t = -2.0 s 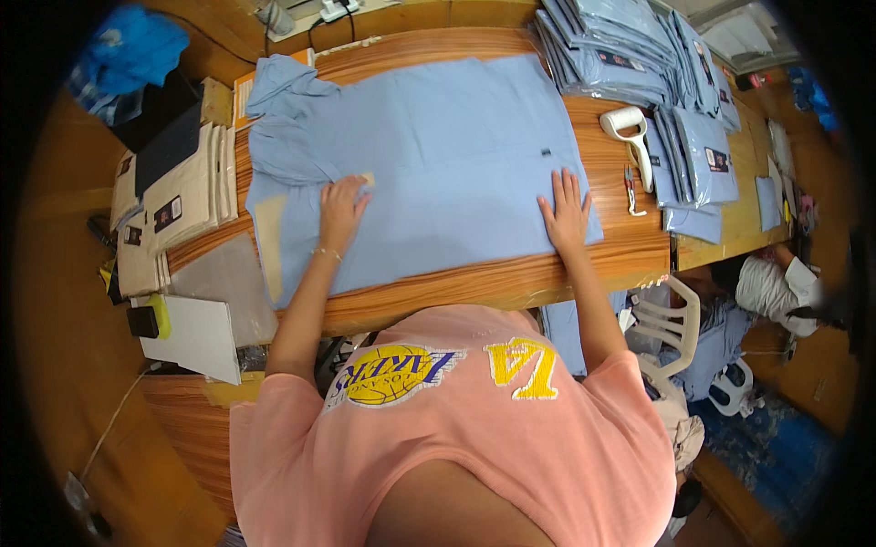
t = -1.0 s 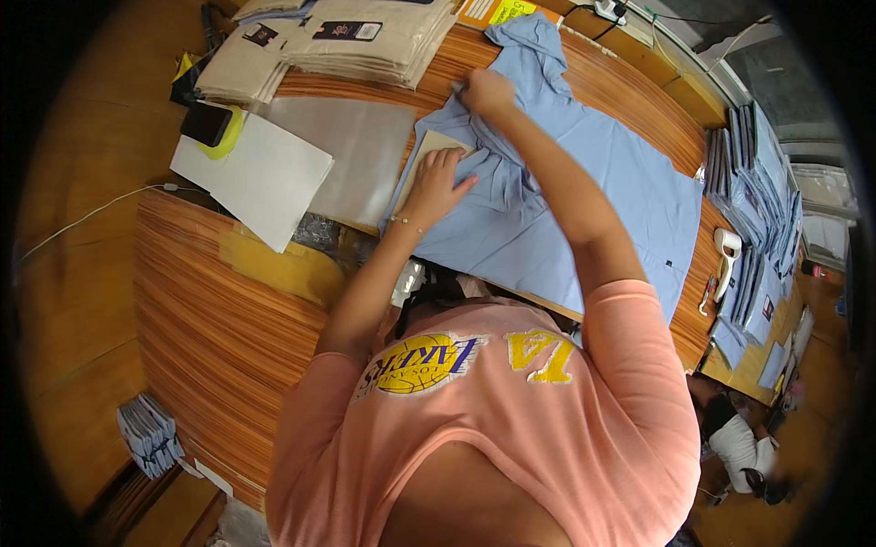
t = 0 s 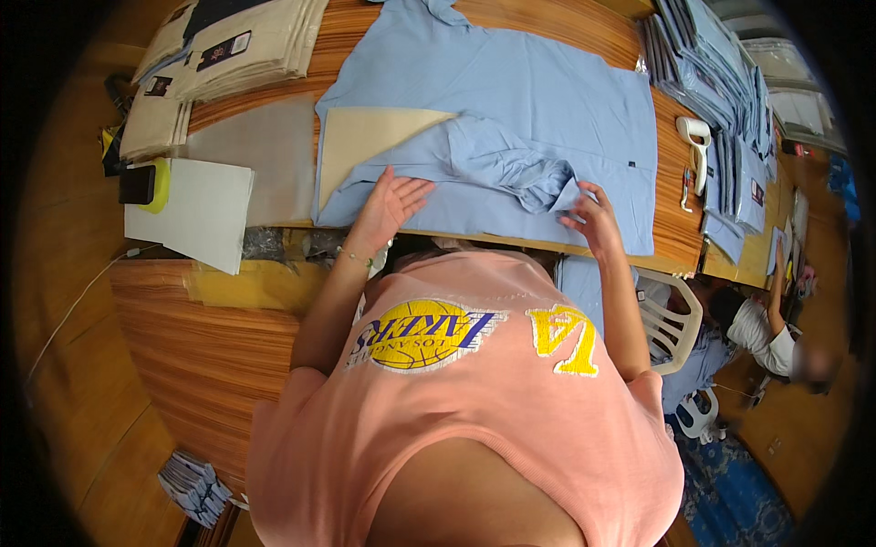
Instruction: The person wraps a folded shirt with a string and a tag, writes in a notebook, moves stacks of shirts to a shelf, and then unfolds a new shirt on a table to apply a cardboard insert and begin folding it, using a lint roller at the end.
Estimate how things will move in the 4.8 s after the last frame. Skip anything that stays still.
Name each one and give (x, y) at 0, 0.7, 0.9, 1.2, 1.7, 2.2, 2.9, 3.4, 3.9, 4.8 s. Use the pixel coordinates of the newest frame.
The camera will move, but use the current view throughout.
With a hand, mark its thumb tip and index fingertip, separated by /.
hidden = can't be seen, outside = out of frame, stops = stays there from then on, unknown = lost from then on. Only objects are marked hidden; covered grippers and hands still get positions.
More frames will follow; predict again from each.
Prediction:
light blue shirt: (490, 137) (514, 142) (513, 141) (515, 141) (510, 135) (525, 138) (523, 180) (528, 182) (534, 183) (541, 188)
left hand: (387, 166)/(421, 176) (358, 178)/(372, 174) (346, 179)/(363, 176) (347, 198)/(366, 201) (389, 23)/(378, 22) (402, 22)/(389, 21) (363, 187)/(354, 185) (484, 215)/(491, 196) (480, 212)/(483, 205) (539, 185)/(547, 158)
right hand: (576, 198)/(580, 183) (595, 218)/(592, 201) (595, 228)/(588, 212) (598, 230)/(585, 214) (647, 107)/(638, 88) (665, 110)/(664, 104) (657, 236)/(656, 226) (652, 170)/(659, 165) (632, 238)/(634, 233) (629, 180)/(652, 163)

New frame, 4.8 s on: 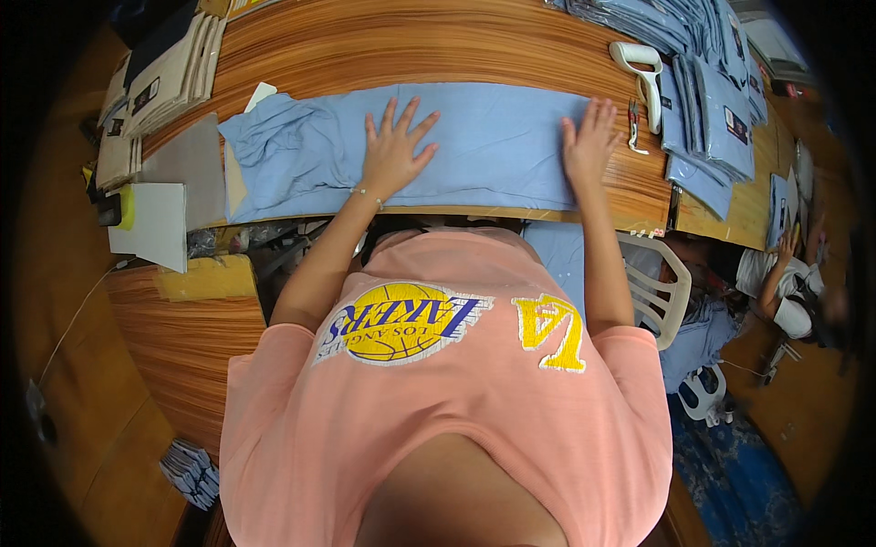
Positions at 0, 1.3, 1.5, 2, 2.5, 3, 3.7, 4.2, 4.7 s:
light blue shirt: (431, 148) (312, 149) (340, 146) (375, 148) (406, 139) (406, 139) (406, 139) (395, 145) (398, 145)
left hand: (435, 146)/(439, 114) (224, 115)/(248, 104) (343, 142)/(347, 150) (290, 145)/(289, 124) (279, 56)/outside (382, 29)/(325, 0) (381, 29)/outside (344, 136)/(335, 129) (329, 124)/(318, 113)
right hand: (551, 123)/(580, 98) (247, 185)/(246, 179) (280, 183)/(272, 160) (511, 144)/(518, 129) (432, 41)/outside (391, 49)/(408, 11) (397, 33)/(438, 1) (483, 105)/(499, 102) (498, 107)/(509, 95)

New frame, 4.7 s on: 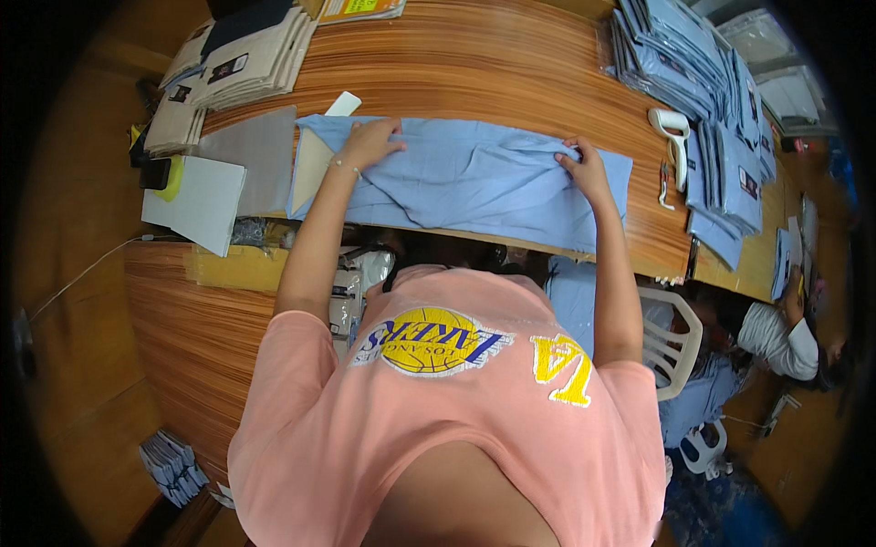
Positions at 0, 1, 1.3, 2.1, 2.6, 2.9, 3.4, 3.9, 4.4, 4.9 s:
light blue shirt: (463, 178) (463, 179) (470, 180) (481, 166) (469, 177) (462, 180) stops
white lint roller: (673, 135) (673, 135) (673, 135) (673, 135) (673, 135) (673, 135) (671, 125) (632, 112) (466, 206) (474, 229)
left hand: (405, 145)/(395, 134) (416, 224)/(435, 220) (416, 222)/(434, 222) (409, 197)/(422, 202) (397, 194)/(399, 196) (402, 199)/(403, 196) (421, 212)/(427, 209) (424, 202)/(434, 185) stops
right hand: (555, 157)/(565, 148) (498, 217)/(486, 199) (497, 222)/(488, 200) (479, 206)/(476, 189) (603, 200)/(603, 186) (663, 181)/(670, 184) (666, 151)/(679, 148) (642, 145)/(653, 132) (507, 236)/(509, 214) (504, 251)/(511, 235)

